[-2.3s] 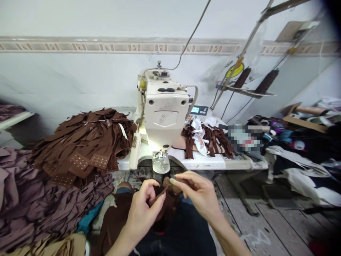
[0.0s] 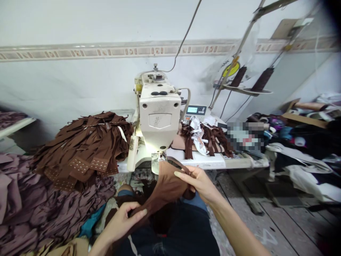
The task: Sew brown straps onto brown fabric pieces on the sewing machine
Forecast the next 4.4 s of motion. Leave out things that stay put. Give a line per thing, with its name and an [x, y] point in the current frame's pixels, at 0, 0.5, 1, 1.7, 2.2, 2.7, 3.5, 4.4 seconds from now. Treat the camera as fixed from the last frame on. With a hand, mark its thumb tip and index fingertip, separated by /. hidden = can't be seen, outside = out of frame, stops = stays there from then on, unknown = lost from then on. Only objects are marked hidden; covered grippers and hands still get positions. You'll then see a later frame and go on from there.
brown fabric garment with straps: [166, 188] [167, 218] [170, 217] [170, 205] [177, 231] [173, 236] [174, 234] [165, 212]
left hand: [145, 210]/[142, 214] [155, 204]/[151, 210] [159, 204]/[160, 210] [156, 192]/[156, 195] [151, 255]/[147, 254] outside [165, 244]/[163, 241] [172, 225]/[172, 228]
right hand: [175, 173]/[179, 178] [184, 206]/[190, 206] [163, 197]/[163, 199] [164, 180]/[171, 186] [183, 200]/[183, 195] [199, 215]/[199, 214] [189, 215]/[191, 216] [173, 198]/[170, 199]

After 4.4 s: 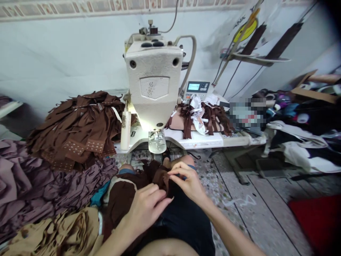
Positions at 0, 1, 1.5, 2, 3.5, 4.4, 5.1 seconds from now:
brown fabric garment with straps: [162, 186] [157, 194] [154, 209] [155, 211] [150, 206] [155, 194] [163, 169]
left hand: [169, 197]/[168, 199] [164, 188]/[164, 191] [160, 200]/[156, 207] [155, 189]/[153, 193] [139, 187]/[141, 202] [135, 197]/[143, 203] [146, 181]/[153, 195]
right hand: [169, 174]/[167, 175] [164, 183]/[162, 182] [160, 184]/[155, 191] [161, 206]/[164, 199] [163, 211]/[162, 206] [155, 178]/[159, 182] [155, 154]/[156, 158]

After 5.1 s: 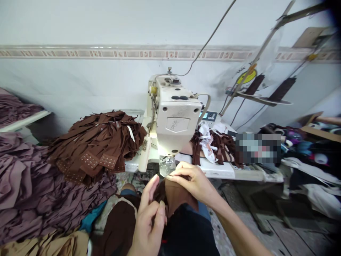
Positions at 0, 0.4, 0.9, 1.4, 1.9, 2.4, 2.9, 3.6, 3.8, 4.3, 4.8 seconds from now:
brown fabric garment with straps: [176, 197] [180, 211] [173, 180] [171, 176] [169, 182] [166, 180] [166, 180] [163, 196] [162, 199] [161, 206] [163, 200]
small metal thread snips: hidden hidden hidden hidden hidden hidden [145, 192] [167, 254] [182, 233] [193, 229] [197, 225]
left hand: [158, 207]/[164, 227] [169, 207]/[160, 227] [157, 167]/[155, 179] [154, 169]/[153, 181] [154, 189]/[154, 195] [146, 164]/[148, 156] [145, 195]/[143, 186] [158, 243]/[162, 230] [149, 203]/[152, 202] [171, 216]/[168, 211] [173, 209]/[171, 206]
right hand: [169, 179]/[168, 183] [172, 198]/[175, 199] [177, 164]/[180, 164] [179, 163]/[182, 164] [188, 177]/[187, 182] [189, 199]/[187, 208] [178, 211]/[177, 220] outside [181, 234]/[183, 246] [195, 228]/[189, 239] [200, 224]/[194, 233]

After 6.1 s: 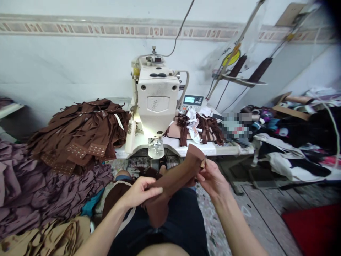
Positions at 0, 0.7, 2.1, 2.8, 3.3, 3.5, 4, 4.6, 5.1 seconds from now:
brown fabric garment with straps: [172, 181] [176, 175] [154, 171] [156, 156] [155, 156] [155, 157] [158, 156] [156, 158] [157, 154]
small metal thread snips: [203, 164] [179, 170] [180, 157] [173, 144] [172, 141] [170, 143] [175, 147] [165, 156] [163, 155]
left hand: [162, 188]/[159, 193] [172, 188]/[171, 187] [148, 164]/[143, 169] [148, 143]/[145, 144] [148, 139]/[145, 137] [147, 139]/[146, 138] [158, 168]/[157, 165] [156, 173]/[154, 184] [157, 161]/[158, 153]
right hand: [206, 165]/[203, 168] [180, 174]/[178, 173] [183, 161]/[179, 162] [172, 147]/[172, 146] [171, 143]/[171, 143] [170, 145]/[169, 145] [176, 150]/[175, 150] [168, 156]/[166, 164] [165, 155]/[165, 165]

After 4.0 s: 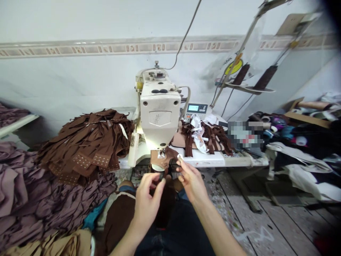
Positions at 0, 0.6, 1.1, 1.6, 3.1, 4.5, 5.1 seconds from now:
brown fabric garment with straps: [162, 167] [159, 170] [161, 166] [161, 167] [161, 172] [158, 173] [158, 172]
small metal thread snips: [180, 159] [169, 168] [166, 167] [174, 168] [168, 186] [165, 186] [163, 187]
left hand: [161, 181]/[160, 178] [159, 187]/[157, 199] [160, 174]/[162, 165] [162, 174]/[166, 176] [162, 189]/[164, 199] stops
right hand: [180, 162]/[179, 161] [171, 168]/[170, 177] [169, 168]/[169, 178] [176, 168]/[175, 178] [176, 187]/[170, 185] [171, 187]/[167, 184] [170, 187]/[164, 184]

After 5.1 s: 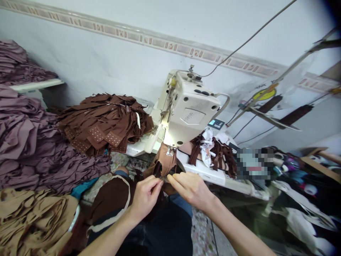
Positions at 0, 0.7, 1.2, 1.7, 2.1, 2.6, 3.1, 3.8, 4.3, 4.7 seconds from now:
right hand: [174, 181]/[168, 178] [172, 181]/[171, 183] [175, 184]/[169, 181] [173, 182]/[167, 180] [171, 181]/[166, 180] [170, 181]/[168, 184] [171, 182]/[171, 187] [171, 183]/[165, 181] unknown

